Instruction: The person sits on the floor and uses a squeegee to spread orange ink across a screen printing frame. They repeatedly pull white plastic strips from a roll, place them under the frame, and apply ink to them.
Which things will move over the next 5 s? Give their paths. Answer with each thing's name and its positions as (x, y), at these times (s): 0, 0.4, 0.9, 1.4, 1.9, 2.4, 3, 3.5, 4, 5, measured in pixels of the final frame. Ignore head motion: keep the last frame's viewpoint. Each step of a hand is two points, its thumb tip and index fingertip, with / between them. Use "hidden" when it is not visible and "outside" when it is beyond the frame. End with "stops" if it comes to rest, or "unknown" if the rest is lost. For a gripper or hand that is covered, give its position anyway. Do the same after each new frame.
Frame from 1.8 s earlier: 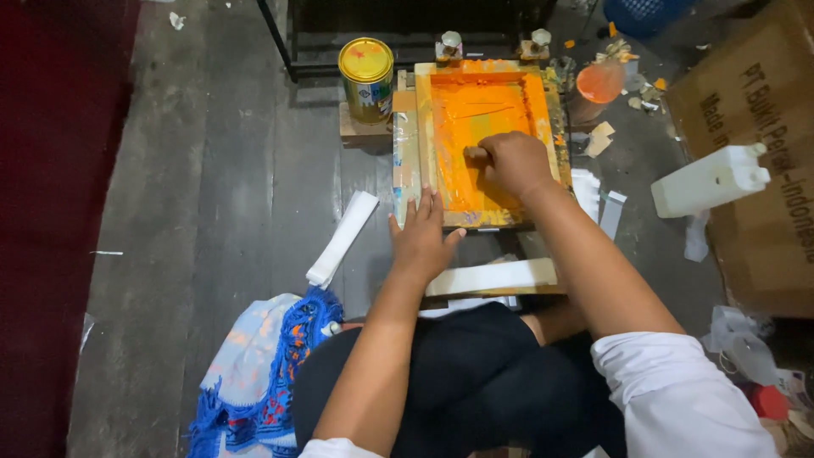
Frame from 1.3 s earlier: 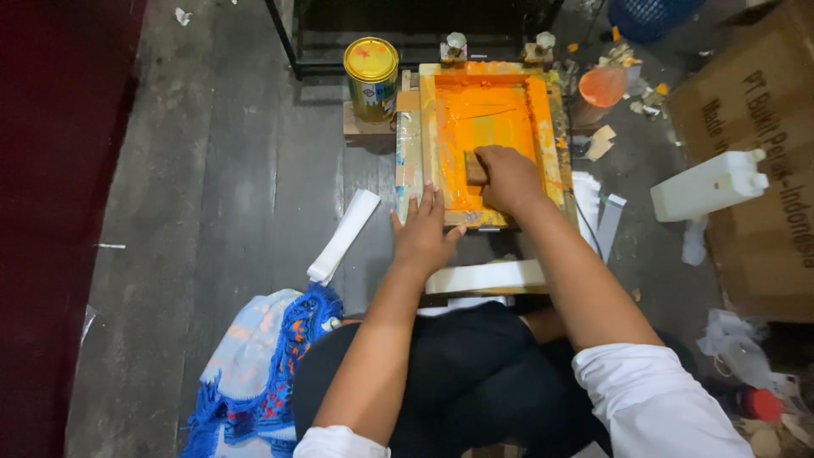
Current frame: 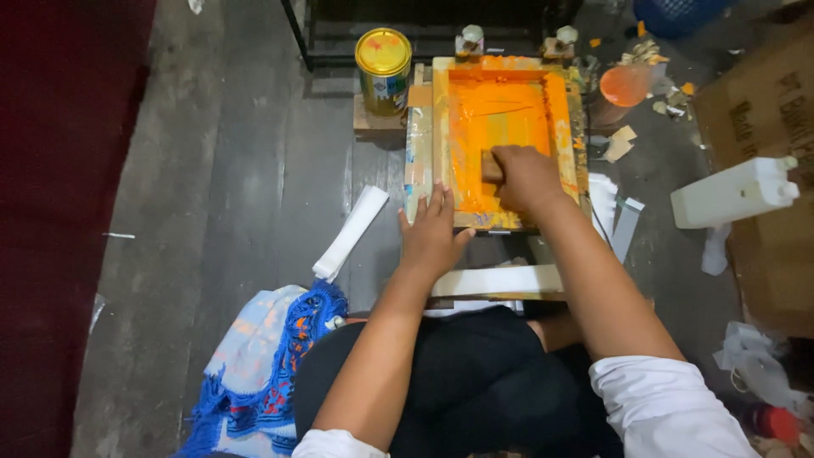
wooden squeegee: (501, 165) (537, 211) (567, 227) (572, 218) (564, 195) (555, 201) (541, 212) (546, 209) (562, 190) (577, 176)
left hand: (471, 232)/(447, 192) (470, 249)/(449, 207) (470, 263)/(451, 225) (473, 256)/(453, 223) (501, 242)/(484, 202) (471, 230)/(457, 198) (471, 231)/(458, 202) (479, 235)/(474, 230) (492, 255)/(480, 254) (500, 270)/(486, 247)
right hand: (509, 191)/(496, 158) (547, 227)/(526, 194) (573, 241)/(564, 202) (571, 234)/(570, 196) (567, 211)/(559, 175) (562, 219)/(544, 191) (532, 232)/(532, 191) (524, 228)/(524, 188) (525, 218)/(534, 188) (533, 201)/(572, 173)

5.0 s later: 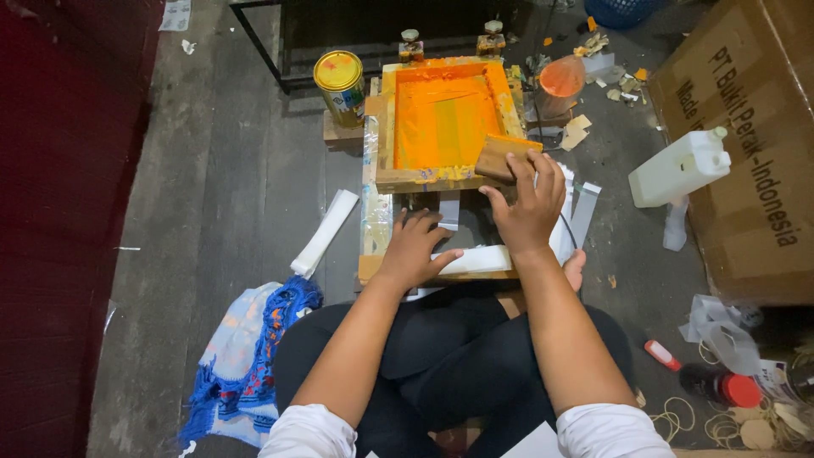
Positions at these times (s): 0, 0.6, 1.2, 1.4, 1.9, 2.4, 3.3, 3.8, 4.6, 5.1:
wooden squeegee: (507, 158) (506, 159) (504, 176) (499, 189) stops
translucent white plastic strip: (449, 210) (440, 214) (431, 223) (440, 224) (441, 218) (467, 217) (460, 213) (429, 205) (411, 201) (406, 213)
left hand: (459, 254)/(448, 236) (445, 246)/(447, 240) (406, 225)/(402, 215) (384, 211)/(380, 206) (381, 202)/(377, 200) (406, 211)/(403, 208) (406, 216)/(405, 211) (376, 208)/(378, 203) (357, 202)/(354, 197) (409, 211)/(406, 188)
right hand: (480, 187)/(507, 157) (481, 189)/(507, 157) (485, 203)/(498, 169) (481, 214)/(489, 178) (443, 235)/(449, 177) (440, 218)/(437, 190) (451, 211)/(443, 198) (458, 203)/(452, 190) (467, 198)/(462, 189) (467, 208)/(470, 199)

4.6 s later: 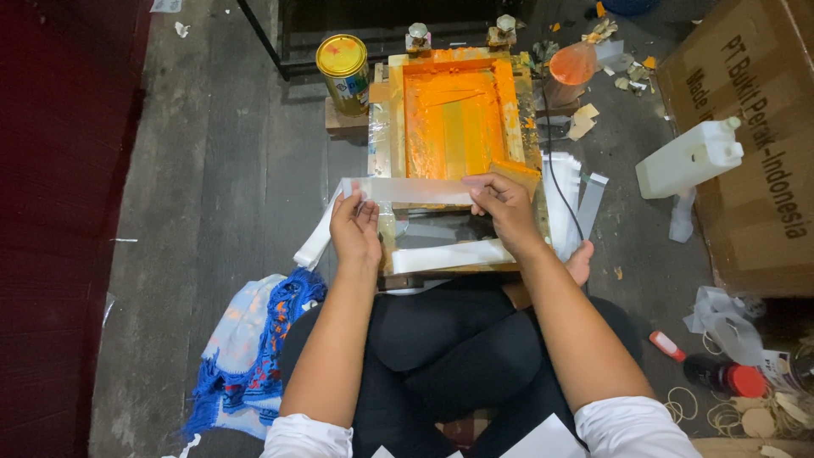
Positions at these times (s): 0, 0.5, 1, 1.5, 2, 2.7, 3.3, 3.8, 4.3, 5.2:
translucent white plastic strip: (413, 191) (409, 204) (396, 214) (419, 198) (440, 180) (446, 178) (455, 180) (475, 190) (499, 201) (462, 195)
left hand: (358, 192)/(354, 186) (412, 202)/(408, 177) (445, 218)/(446, 206) (413, 198)/(415, 205) (385, 190)/(379, 184) (380, 198)/(382, 184) (393, 199)/(387, 182) (411, 201)/(406, 185) (443, 223)/(441, 202) (407, 198)/(399, 190)
right hand: (472, 189)/(466, 179) (471, 198)/(475, 189) (459, 212)/(463, 203) (478, 194)/(482, 185) (498, 180)/(499, 169) (517, 174)/(503, 171) (502, 174)/(518, 147) (482, 186)/(478, 166) (451, 208)/(445, 191) (470, 189)/(465, 178)

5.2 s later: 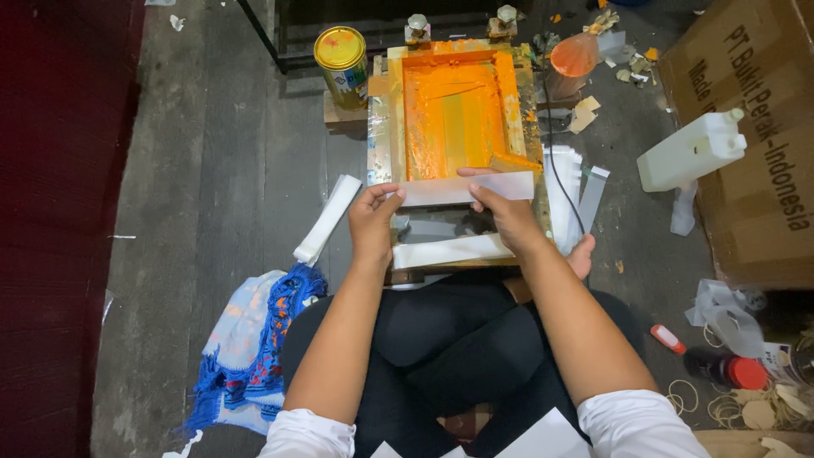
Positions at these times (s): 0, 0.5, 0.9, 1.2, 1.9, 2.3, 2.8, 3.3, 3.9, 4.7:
translucent white plastic strip: (460, 190) (430, 186) (425, 185) (425, 180) (400, 207) (393, 212) (403, 211) (417, 210) (447, 201) (458, 211)
left hand: (405, 193)/(397, 185) (372, 185)/(360, 188) (367, 184)/(349, 197) (370, 177)/(360, 172) (437, 208)/(434, 186) (451, 219)/(452, 196) (449, 220)/(448, 196) (443, 216)/(440, 191) (438, 215)/(435, 187) (406, 225)/(407, 201)
right hand: (469, 184)/(464, 173) (483, 175)/(476, 164) (481, 174)/(475, 164) (486, 171)/(479, 161) (458, 205)/(455, 186) (449, 216)/(458, 210) (458, 210)/(469, 206) (473, 200)/(486, 198) (499, 182)/(512, 181) (511, 194)/(523, 192)

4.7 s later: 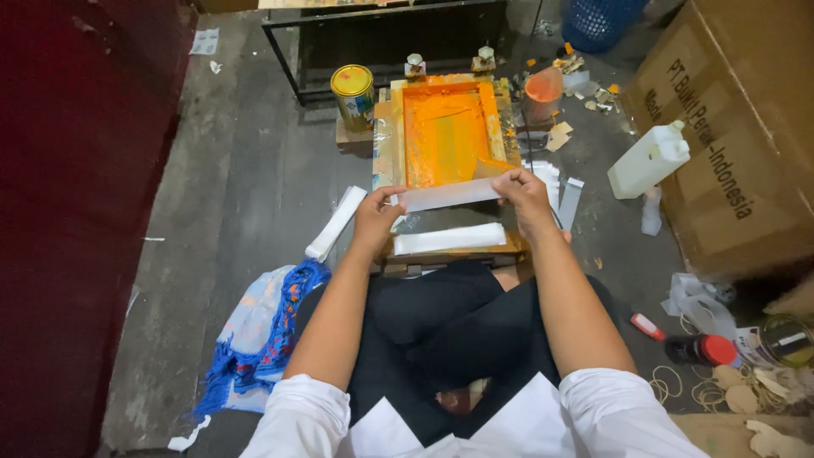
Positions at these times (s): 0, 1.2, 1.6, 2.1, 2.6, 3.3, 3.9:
translucent white plastic strip: (448, 195) (422, 208) (343, 177) (330, 192) (339, 206) (343, 207) (339, 212)
left hand: (404, 209)/(405, 188) (366, 239)/(370, 225) (315, 217)/(319, 210) (306, 222)/(308, 222) (310, 233)/(306, 224) (316, 239)/(310, 230) (334, 207)/(306, 173)
right hand: (492, 181)/(502, 180) (470, 213)/(471, 201) (368, 166)/(363, 158) (344, 160)/(336, 155) (355, 178)/(350, 165) (362, 186)/(350, 162) (400, 173)/(379, 142)

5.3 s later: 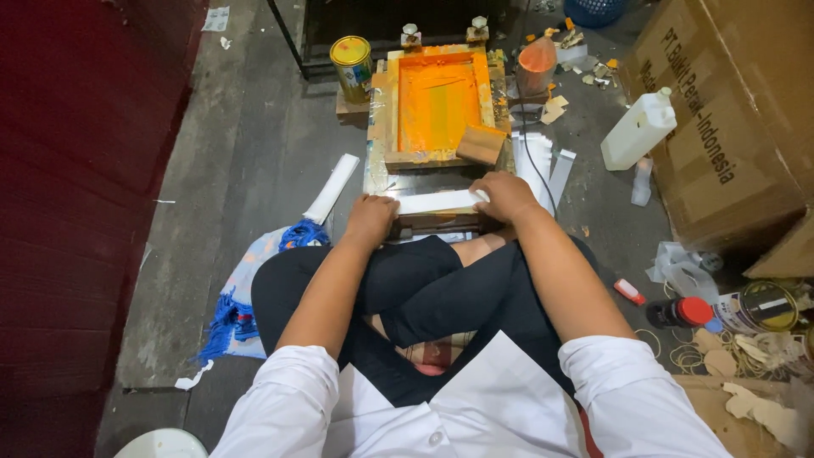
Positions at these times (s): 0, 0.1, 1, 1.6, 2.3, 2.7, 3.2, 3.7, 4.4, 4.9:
translucent white plastic strip: (436, 201) (436, 201) (429, 196) (434, 175) (426, 178) (424, 181) (424, 137) (444, 144) (439, 142) (409, 136)
left hand: (394, 215)/(397, 205) (390, 216)/(397, 206) (382, 201)/(390, 196) (386, 180)/(385, 180) (382, 181)/(380, 180) (386, 184)/(385, 181) (374, 150)/(376, 148) (391, 154)/(390, 150) (384, 152)/(384, 148) (358, 140)/(357, 132)
right hand: (477, 206)/(475, 191) (476, 204)/(476, 193) (472, 191)/(480, 195) (486, 178)/(490, 174) (469, 176)/(468, 174) (465, 177)/(466, 176) (471, 114)/(472, 118) (407, 140)/(407, 146) (417, 136)/(413, 130) (434, 123)/(432, 121)

